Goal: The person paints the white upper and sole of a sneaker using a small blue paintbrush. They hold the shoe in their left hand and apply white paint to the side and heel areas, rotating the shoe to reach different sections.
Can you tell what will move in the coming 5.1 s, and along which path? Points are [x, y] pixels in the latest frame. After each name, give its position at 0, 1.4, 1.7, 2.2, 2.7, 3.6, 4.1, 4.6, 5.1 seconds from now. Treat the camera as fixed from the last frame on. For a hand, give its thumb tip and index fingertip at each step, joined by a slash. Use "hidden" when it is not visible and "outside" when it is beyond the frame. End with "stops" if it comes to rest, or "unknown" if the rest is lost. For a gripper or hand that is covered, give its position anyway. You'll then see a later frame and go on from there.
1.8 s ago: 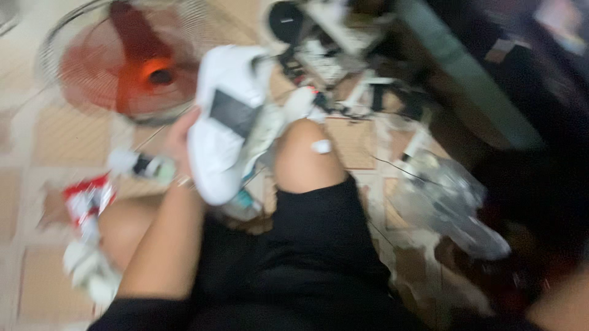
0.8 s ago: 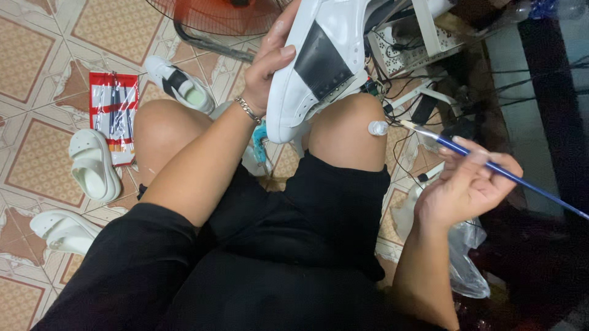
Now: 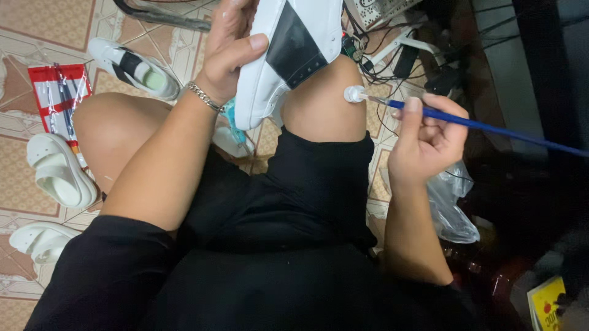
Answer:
white sneaker with black side panel: [294, 37] outside outside outside outside outside outside outside outside
blue paintbrush: [474, 124] [447, 30] [414, 4] [384, 5] [380, 4] [379, 15] [364, 5] [357, 10] [348, 14]
left hand: [260, 44]/outside [235, 29]/outside [209, 11]/outside outside outside [213, 6]/outside [214, 9]/outside [201, 0]/outside [210, 9]/outside
right hand: [420, 99]/[432, 99] outside/[436, 8] outside outside outside outside/[346, 0] outside outside/[343, 1] outside

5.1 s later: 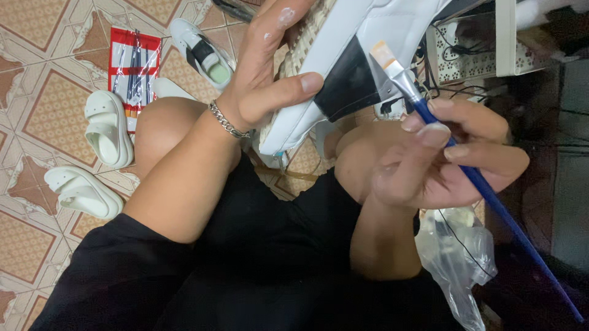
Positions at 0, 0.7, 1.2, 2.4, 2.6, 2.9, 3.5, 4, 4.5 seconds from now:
left hand: [314, 84]/outside [314, 86]/[320, 7] [313, 84]/[309, 6] [317, 88]/[323, 11] [320, 88]/[328, 7] [322, 90]/[329, 8] [322, 89]/[331, 8] [323, 90]/[333, 4] [323, 90]/[335, 4]
right hand: [442, 122]/[454, 148] [433, 116]/[450, 147] [441, 122]/[454, 149] [445, 125]/[456, 152] [442, 122]/[454, 147] [444, 122]/[458, 150] [446, 118]/[454, 146] [451, 118]/[462, 148] [451, 111]/[454, 139]

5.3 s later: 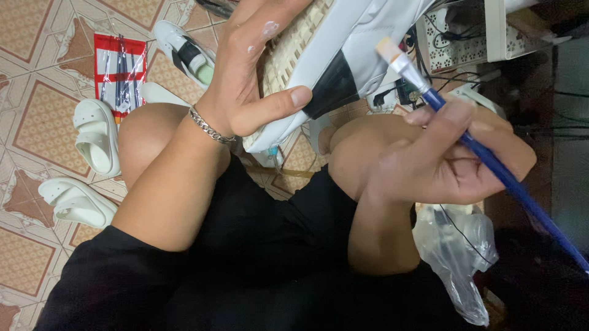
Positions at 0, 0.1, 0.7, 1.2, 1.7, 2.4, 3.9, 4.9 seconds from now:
blue paintbrush: [488, 159] [478, 156] [485, 163] [480, 167] [479, 172] [479, 171] [477, 166] [493, 175]
right hand: [465, 104]/[469, 128] [458, 107]/[462, 129] [454, 103]/[462, 133] [445, 105]/[460, 132] [447, 102]/[454, 132] [451, 108]/[458, 137] [450, 102]/[455, 133] [461, 102]/[461, 132]

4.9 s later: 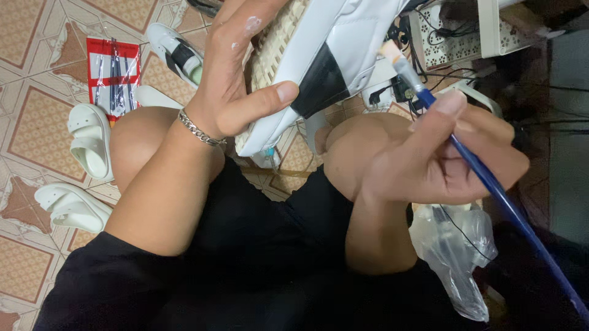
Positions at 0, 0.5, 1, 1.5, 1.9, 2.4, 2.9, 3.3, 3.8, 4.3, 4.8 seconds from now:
white sneaker with black side panel: [327, 46] [326, 46] [321, 43] [320, 52] [339, 78] [344, 99] [343, 99] [361, 116] [348, 84] [337, 50] [318, 38]
blue paintbrush: [484, 175] [474, 173] [510, 188] outside [571, 280] [553, 291] [552, 289] outside outside [571, 192] [513, 174]
left hand: [290, 88]/[295, 1] [291, 89]/[293, 2] [288, 78]/outside [275, 44]/outside [291, 61]/[329, 9] [301, 73]/[332, 51] [301, 76]/[341, 44] [316, 107]/[378, 35] [299, 87]/outside [301, 54]/outside [278, 52]/outside
right hand: [451, 101]/[451, 131] [447, 104]/[444, 136] [494, 128]/[487, 151] outside [543, 227]/[579, 256] [468, 204]/[487, 223] [467, 202]/[485, 219] [539, 238]/[559, 265] outside [526, 124]/[537, 148] [477, 109]/[474, 129]

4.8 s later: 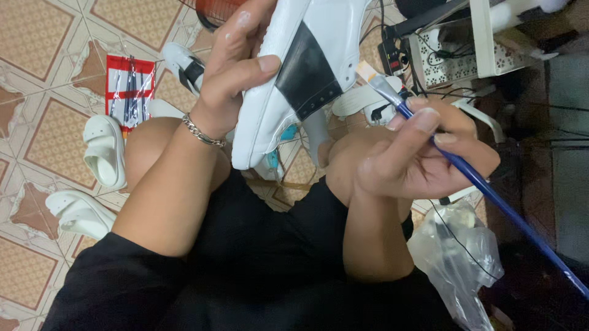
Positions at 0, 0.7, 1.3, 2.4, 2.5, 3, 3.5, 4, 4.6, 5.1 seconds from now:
blue paintbrush: [471, 175] [452, 174] [450, 167] [444, 167] [445, 174] [446, 172] [437, 166] [441, 171] [450, 173] [475, 178]
left hand: [271, 68]/outside [265, 67]/[282, 18] [263, 68]/[280, 24] [261, 67]/[276, 23] [262, 67]/[276, 23] [259, 66]/[272, 18] [265, 72]/[275, 18] [268, 73]/[275, 20] [270, 78]/[277, 20] [278, 83]/[280, 18]
right hand: [438, 118]/[438, 136] [415, 108]/[420, 133] [415, 108]/[420, 133] [406, 109]/[414, 134] [412, 116]/[415, 138] [406, 112]/[410, 135] [399, 113]/[410, 135] [402, 112]/[407, 136] [409, 116]/[413, 137] [460, 131]/[459, 149]

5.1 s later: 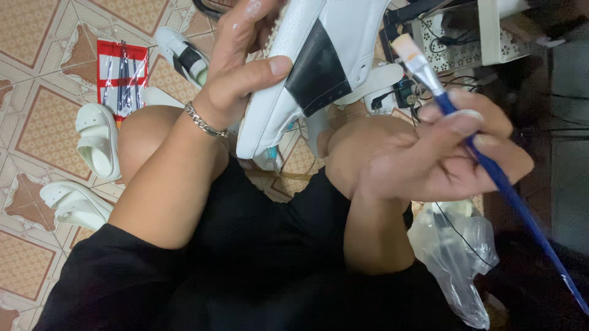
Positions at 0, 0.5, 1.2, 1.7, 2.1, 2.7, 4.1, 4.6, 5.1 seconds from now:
white sneaker with black side panel: [318, 51] [325, 81] [349, 116] [351, 113] [365, 128] [365, 132] stops
blue paintbrush: [492, 171] [555, 265] [543, 274] [554, 282] [536, 260] [529, 249] [520, 265] [533, 245] [537, 231]
left hand: [281, 70]/outside [278, 100]/[318, 11] [304, 125]/[355, 55] [306, 123]/[357, 45] [314, 135]/[364, 57] [317, 143]/[372, 62] [320, 148]/[377, 64] stops
right hand: [479, 121]/[476, 140] [546, 224]/[545, 248] [457, 197]/[463, 211] [498, 219]/[510, 239] [513, 226]/[528, 245] [498, 207]/[516, 231] [465, 210]/[485, 233] [498, 205]/[510, 224] [497, 194]/[511, 215]

